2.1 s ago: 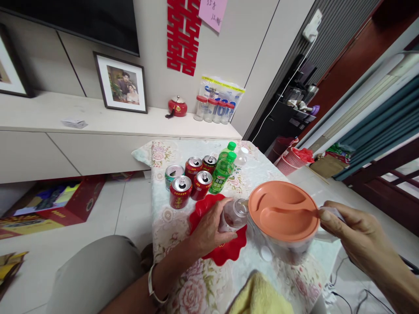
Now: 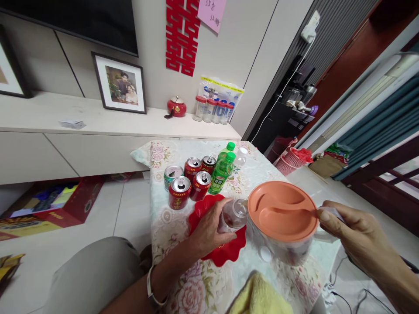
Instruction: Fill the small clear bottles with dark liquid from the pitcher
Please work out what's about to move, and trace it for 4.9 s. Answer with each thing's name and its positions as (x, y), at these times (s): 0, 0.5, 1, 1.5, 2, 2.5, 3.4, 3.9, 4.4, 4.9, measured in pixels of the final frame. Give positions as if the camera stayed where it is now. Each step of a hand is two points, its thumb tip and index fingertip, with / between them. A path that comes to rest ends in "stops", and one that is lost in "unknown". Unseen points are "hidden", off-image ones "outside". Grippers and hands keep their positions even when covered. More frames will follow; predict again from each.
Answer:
right hand: (312, 209)/(320, 230) (312, 210)/(318, 230) (312, 209)/(325, 232) (312, 211)/(322, 231) (314, 211)/(326, 232) (313, 208)/(331, 232) (311, 213)/(329, 232) (314, 213)/(329, 232) (315, 212)/(329, 232) (313, 211)/(333, 232)

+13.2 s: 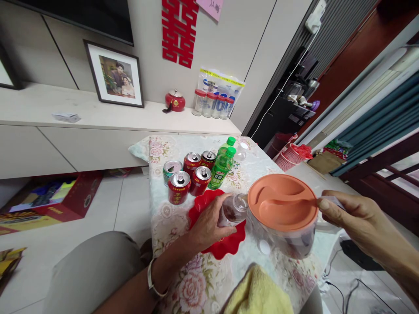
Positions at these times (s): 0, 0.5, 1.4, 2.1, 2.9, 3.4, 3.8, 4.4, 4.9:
right hand: (311, 201)/(337, 223) (313, 204)/(335, 224) (315, 204)/(333, 224) (313, 203)/(335, 224) (311, 202)/(335, 223) (313, 202)/(333, 224) (313, 203)/(327, 222) stops

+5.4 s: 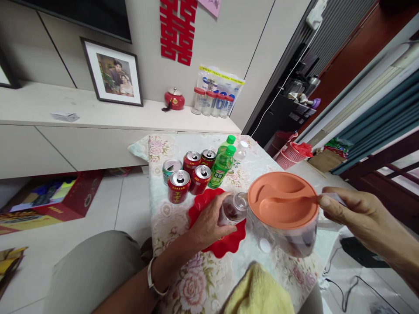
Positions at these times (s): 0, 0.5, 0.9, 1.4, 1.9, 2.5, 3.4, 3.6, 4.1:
clear pitcher with orange lid: (285, 214) (285, 213) (285, 213) (285, 213) (284, 210) (285, 197) (293, 205) stops
left hand: (232, 229)/(233, 194) (232, 229)/(232, 194) (232, 229)/(233, 195) (232, 229)/(232, 194) (232, 228)/(231, 195) (238, 227)/(234, 199) (244, 229)/(233, 204) (244, 228)/(232, 204) (241, 223)/(229, 204)
right hand: (316, 198)/(333, 220) (313, 200)/(331, 219) (313, 200)/(329, 219) (315, 201)/(333, 222) (320, 189)/(323, 211) (318, 189)/(321, 209) (315, 226)/(303, 223) (269, 248)/(267, 235) (264, 241)/(261, 228)

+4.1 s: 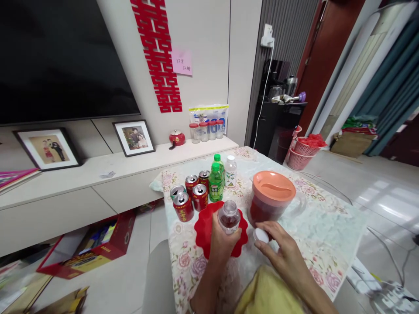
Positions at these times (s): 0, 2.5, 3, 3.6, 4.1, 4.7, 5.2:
white bottle cap: (261, 235) hidden (227, 210) (231, 209) (231, 206) (227, 209) (226, 209)
left hand: (238, 227)/(225, 212) (247, 228)/(235, 208) (245, 225)/(235, 212) (237, 228)/(226, 214) (237, 228)/(225, 214) (239, 227)/(227, 216) (241, 228)/(227, 215)
right hand: (256, 238)/(254, 227) (236, 215)/(222, 214) (232, 218)/(221, 215) (236, 217)/(217, 208) (235, 213)/(218, 205) (229, 213)/(224, 214) (231, 213)/(227, 212)

